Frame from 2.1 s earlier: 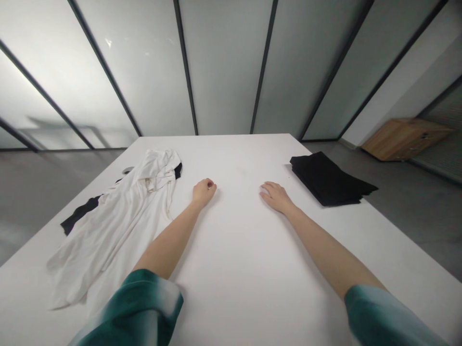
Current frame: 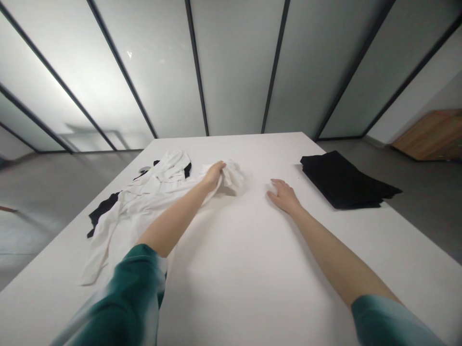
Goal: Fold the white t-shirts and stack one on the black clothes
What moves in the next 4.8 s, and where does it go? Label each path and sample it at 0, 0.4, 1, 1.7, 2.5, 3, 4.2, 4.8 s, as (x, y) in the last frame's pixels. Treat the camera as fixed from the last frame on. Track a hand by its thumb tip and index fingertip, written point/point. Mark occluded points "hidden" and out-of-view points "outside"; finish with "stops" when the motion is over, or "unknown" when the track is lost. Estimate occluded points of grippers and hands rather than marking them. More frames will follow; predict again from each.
white short-sleeved t-shirt: (193, 200) (234, 199) (239, 204) (232, 199) (242, 197) (239, 169) (233, 182) (241, 191)
left hand: (225, 162)/(228, 165) (230, 166)/(232, 167) (254, 180)/(254, 183) (213, 174)/(211, 180) (230, 169)/(224, 168) (206, 152)/(204, 144) (209, 176)/(211, 172) (211, 203)/(210, 190)

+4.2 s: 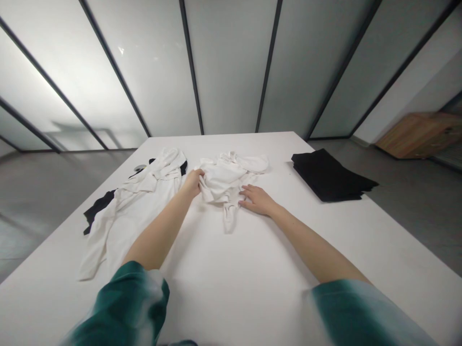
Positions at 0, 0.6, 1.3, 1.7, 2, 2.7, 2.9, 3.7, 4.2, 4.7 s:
white short-sleeved t-shirt: (228, 179) (236, 187) (241, 187) (242, 194) (242, 198) (242, 209) (243, 209) (245, 212) (247, 211) (244, 209)
left hand: (206, 173)/(207, 170) (208, 199)/(206, 187) (208, 195)/(208, 192) (214, 203)/(212, 209) (225, 191)/(224, 181) (221, 189)/(216, 181) (223, 188)/(217, 180) (222, 190)/(218, 182) (223, 190)/(218, 181) (225, 200)/(216, 180)
right hand: (239, 203)/(240, 196) (260, 197)/(262, 194) (264, 205)/(263, 196) (266, 207)/(266, 199) (259, 189)/(261, 180) (263, 189)/(258, 182) (261, 182)/(258, 180) (263, 179)/(264, 180) (259, 167)/(261, 159) (283, 176)/(285, 172)

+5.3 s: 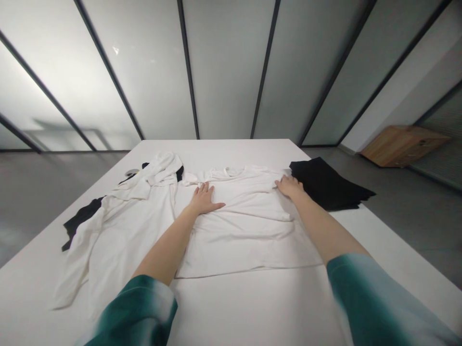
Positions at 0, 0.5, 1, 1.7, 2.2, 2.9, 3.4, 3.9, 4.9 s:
left hand: (224, 204)/(212, 187) (225, 204)/(213, 187) (225, 204)/(213, 187) (224, 205)/(221, 189) (219, 192)/(214, 191) (217, 194)/(210, 185) (217, 194)/(210, 185) (218, 195)/(210, 185) (195, 188)/(193, 185)

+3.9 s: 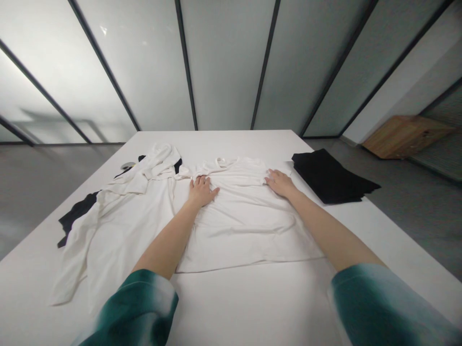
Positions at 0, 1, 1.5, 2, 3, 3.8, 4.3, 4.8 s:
left hand: (217, 189)/(209, 178) (194, 182)/(192, 179) (179, 166)/(177, 165) (179, 177)/(172, 179) (169, 168)/(162, 165) (161, 148)/(160, 151) (179, 164)/(177, 150) unknown
right hand: (267, 178)/(269, 171) (256, 194)/(257, 184) stops

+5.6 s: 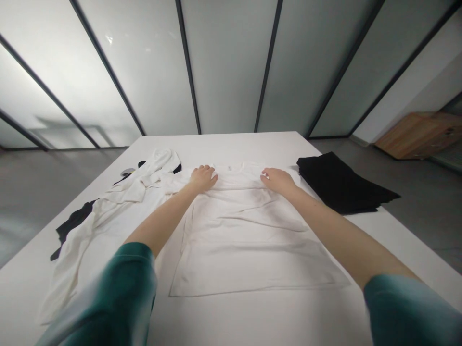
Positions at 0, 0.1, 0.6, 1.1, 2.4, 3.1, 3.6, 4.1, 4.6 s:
left hand: (216, 175)/(212, 172) (219, 174)/(214, 173) (220, 170)/(212, 161) (217, 199)/(209, 185) (225, 203)/(223, 192) (226, 203)/(223, 190) (224, 196)/(223, 189) stops
right hand: (260, 178)/(261, 176) (257, 173)/(256, 171) (249, 167)/(252, 159) (264, 201)/(269, 189) (290, 181)/(292, 178) (297, 174)/(298, 173) (292, 169)/(295, 167) (258, 174)/(258, 178) (252, 193)/(257, 181)

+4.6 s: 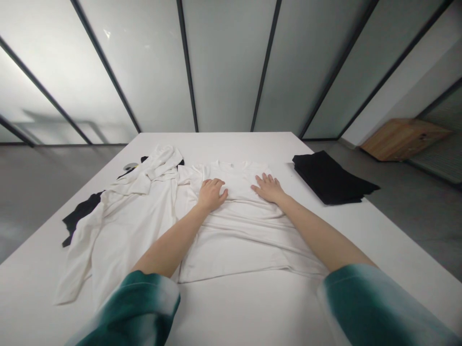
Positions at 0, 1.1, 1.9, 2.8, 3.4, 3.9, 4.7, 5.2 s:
white short-sleeved t-shirt: (240, 214) (232, 213) stops
left hand: (225, 190)/(225, 186) (186, 178)/(180, 177) (173, 169)/(172, 167) (217, 175)/(221, 163) (217, 188)/(212, 177) (193, 186)/(194, 180) (203, 181)/(201, 179) (202, 173)/(202, 170)
right hand: (251, 187)/(256, 177) (243, 196)/(244, 187) (243, 196)/(244, 186) (243, 196)/(244, 186) (243, 196)/(243, 186) (242, 196)/(243, 187) (242, 196)/(243, 186) (244, 192)/(242, 187)

